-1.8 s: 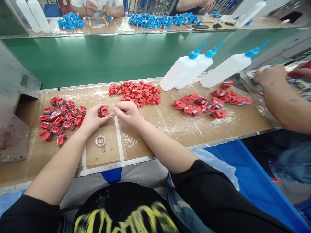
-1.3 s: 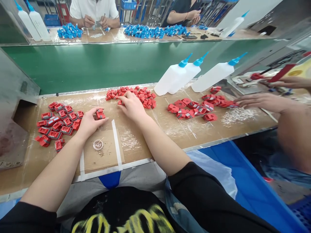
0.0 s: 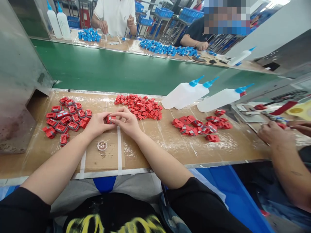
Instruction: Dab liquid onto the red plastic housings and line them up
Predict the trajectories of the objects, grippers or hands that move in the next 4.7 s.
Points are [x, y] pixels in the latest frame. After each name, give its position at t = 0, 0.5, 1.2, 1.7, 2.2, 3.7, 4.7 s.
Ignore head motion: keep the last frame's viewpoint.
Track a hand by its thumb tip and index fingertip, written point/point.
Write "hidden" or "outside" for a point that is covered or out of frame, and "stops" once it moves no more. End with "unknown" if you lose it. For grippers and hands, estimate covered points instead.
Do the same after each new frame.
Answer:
red plastic housing: [109, 120] [108, 116] [111, 113] [116, 114] [142, 124] hidden hidden
left hand: [116, 124]/[115, 119] [113, 121]/[115, 110] [115, 119]/[117, 108] [123, 120]/[121, 107] [99, 116]/[97, 105] [117, 126]/[114, 116] [116, 125]/[113, 115]
right hand: [111, 119]/[110, 116] [112, 119]/[111, 114] [112, 118]/[112, 109] [112, 119]/[113, 117] [137, 127]/[143, 126] [121, 112]/[127, 120] [113, 127]/[120, 128]

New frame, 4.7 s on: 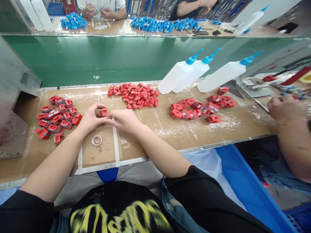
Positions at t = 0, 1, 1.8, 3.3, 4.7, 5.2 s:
thin wooden swab: hidden hidden hidden [97, 137] [109, 117] [105, 114]
red plastic housing: [103, 113] [106, 113] [105, 112] [168, 112] stops
red plastic housing: hidden hidden hidden [89, 116] [100, 111] [100, 116]
left hand: [110, 119]/[106, 109] [111, 119]/[109, 108] [110, 118]/[108, 107] [91, 121]/[93, 113] [106, 117]/[105, 104] [104, 122]/[106, 111]
right hand: [106, 122]/[113, 121] [110, 114]/[110, 112] [109, 114]/[104, 109] [97, 135]/[111, 135] [113, 110]/[120, 120] [108, 110]/[117, 117]

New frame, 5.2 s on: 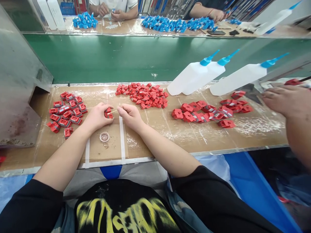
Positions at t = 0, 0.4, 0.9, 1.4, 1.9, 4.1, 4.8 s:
thin wooden swab: [113, 111] [112, 112] [114, 110] [108, 119] [107, 120] hidden hidden
red plastic housing: [108, 113] [108, 113] [108, 112] [101, 105] [103, 105] [111, 107] [114, 108]
left hand: [112, 119]/[114, 109] [112, 119]/[113, 111] [113, 118]/[113, 108] [111, 108]/[103, 103] [112, 109]/[106, 103] unknown
right hand: [117, 107]/[126, 115] [115, 108]/[124, 114] [119, 107]/[127, 114] [111, 111]/[114, 112] [117, 99]/[117, 97] [117, 108]/[113, 106] [117, 109]/[115, 98]

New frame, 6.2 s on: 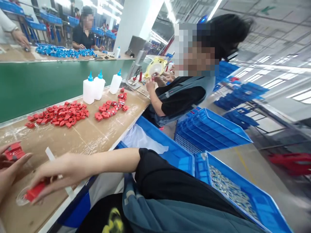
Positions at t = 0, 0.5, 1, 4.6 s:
right hand: [37, 200]/[35, 195] [25, 135]/[23, 132] [25, 151]/[19, 148] [21, 155]/[20, 154]

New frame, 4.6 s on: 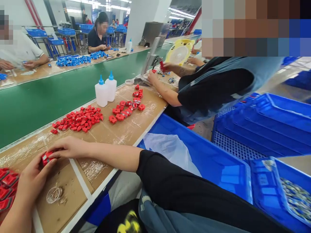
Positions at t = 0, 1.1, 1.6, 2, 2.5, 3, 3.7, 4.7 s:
thin wooden swab: hidden hidden hidden hidden [57, 188] [58, 173] [59, 156] [52, 171]
red plastic housing: [47, 158] [45, 155] [96, 129] hidden hidden hidden hidden hidden
red plastic housing: hidden hidden hidden hidden [31, 159] [53, 160] [54, 160] [35, 160]
right hand: [49, 159]/[48, 157] [38, 173]/[50, 162] [93, 136]/[95, 130] [107, 122]/[108, 112] [53, 196]/[70, 182] [55, 186]/[68, 176] [58, 151]/[70, 150] [51, 141]/[52, 138]

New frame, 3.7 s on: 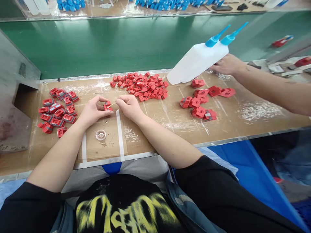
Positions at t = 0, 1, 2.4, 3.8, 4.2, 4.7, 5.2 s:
thin wooden swab: [113, 104] [102, 114] hidden hidden hidden hidden hidden
red plastic housing: [107, 106] [89, 97] [107, 104] [109, 106] [101, 110] [159, 110] [232, 109]
left hand: [114, 113]/[108, 104] [103, 99]/[98, 92] [114, 111]/[111, 100] [115, 114]/[114, 101] [116, 112]/[116, 98] [76, 101]/[74, 95] [87, 106]/[82, 98]
right hand: [116, 100]/[126, 105] [109, 87]/[110, 85] [111, 101]/[106, 100] [106, 109]/[105, 109] [99, 113]/[105, 111] [154, 112]/[157, 109] [99, 114]/[104, 115]

